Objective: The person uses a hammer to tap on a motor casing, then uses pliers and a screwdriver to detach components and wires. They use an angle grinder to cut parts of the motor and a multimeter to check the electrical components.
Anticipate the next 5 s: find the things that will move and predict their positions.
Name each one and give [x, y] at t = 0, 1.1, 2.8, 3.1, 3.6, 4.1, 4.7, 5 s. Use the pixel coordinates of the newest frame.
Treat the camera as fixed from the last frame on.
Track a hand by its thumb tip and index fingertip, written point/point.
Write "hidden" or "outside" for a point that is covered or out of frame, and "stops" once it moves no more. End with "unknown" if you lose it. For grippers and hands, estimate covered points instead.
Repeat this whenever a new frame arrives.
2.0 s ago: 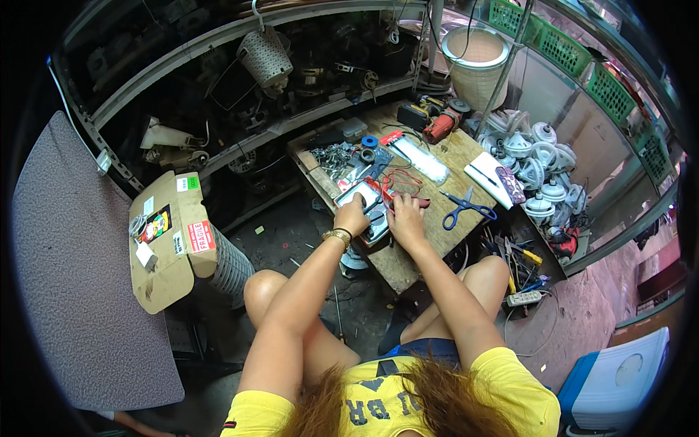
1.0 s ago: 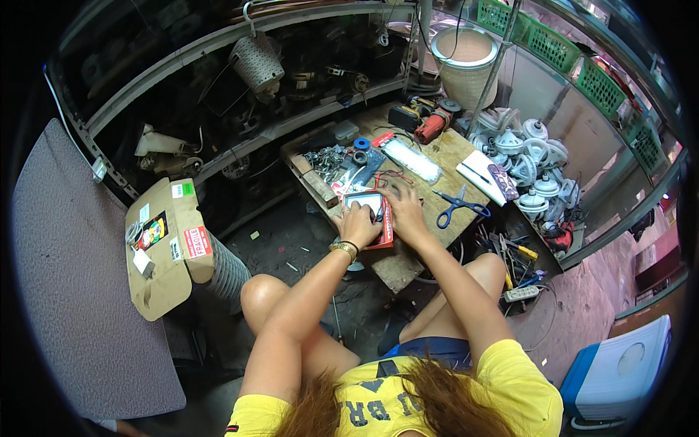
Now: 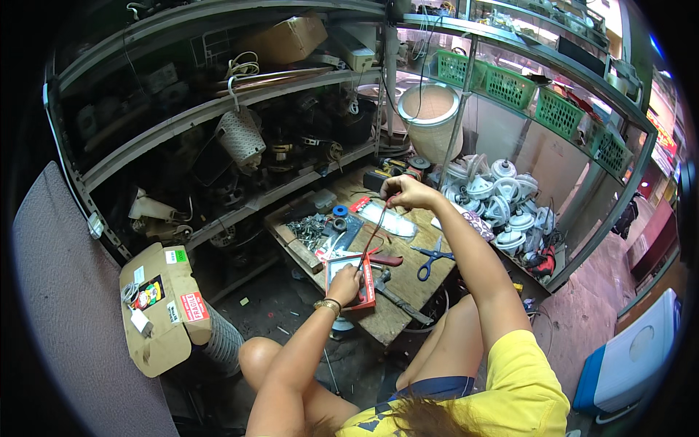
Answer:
red and black test leads: [372, 238] [374, 228] [370, 264] [351, 265] [341, 278] [350, 281] stops
left hand: [360, 272]/[356, 277] [342, 247]/[348, 253] [375, 266]/[377, 265] [337, 258]/[341, 261] [335, 272]/[323, 254] [342, 273]/[338, 251] [348, 285]/[334, 265] [341, 307]/[335, 300]
right hand: [389, 207]/[388, 201] [419, 194]/[420, 188] [364, 246]/[361, 238] [348, 240]/[346, 232] [353, 260]/[356, 249] [357, 282]/[358, 272] [360, 288]/[367, 274] [359, 279]/[364, 265]

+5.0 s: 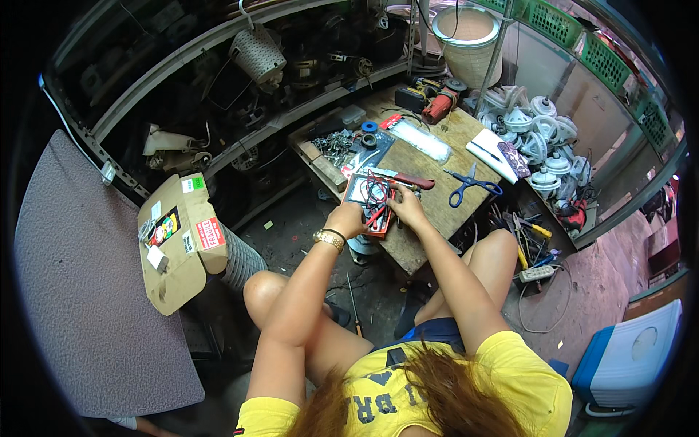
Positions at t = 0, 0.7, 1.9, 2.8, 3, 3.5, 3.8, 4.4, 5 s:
multimeter in red-orange box: [368, 204] [364, 203] [372, 202] [367, 190] [366, 167] [390, 103] [374, 105] stops
red and black test leads: [376, 200] [375, 194] [371, 194] [359, 182] [361, 162] [386, 100] [371, 103] stops
small dark metal motor part: hidden hidden hidden hidden hidden [331, 181] [320, 191] [336, 182] [315, 165]
left hand: [366, 230]/[359, 222] [383, 219]/[379, 215] [353, 207]/[341, 197] [351, 190]/[361, 195] [346, 180]/[359, 188] [339, 185]/[336, 179] [329, 189]/[324, 183] [346, 183]/[340, 177] [325, 168]/[321, 161]
right hand: [386, 201]/[392, 187] [388, 200]/[392, 183] [363, 225]/[372, 198] [378, 213]/[364, 187] [391, 192]/[370, 165] [401, 119]/[389, 99] [385, 118]/[371, 104] [373, 119]/[371, 105] [336, 204]/[331, 181]

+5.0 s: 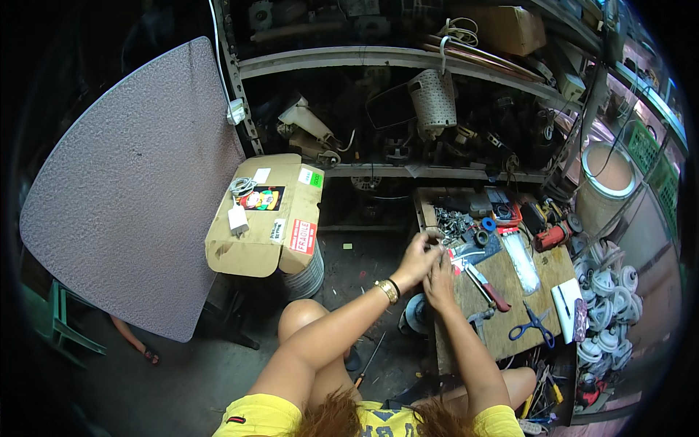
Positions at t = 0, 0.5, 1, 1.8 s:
left hand: [440, 246]/[439, 236] [282, 116]/[289, 123] [252, 110]/[267, 124] [258, 102]/[266, 105]

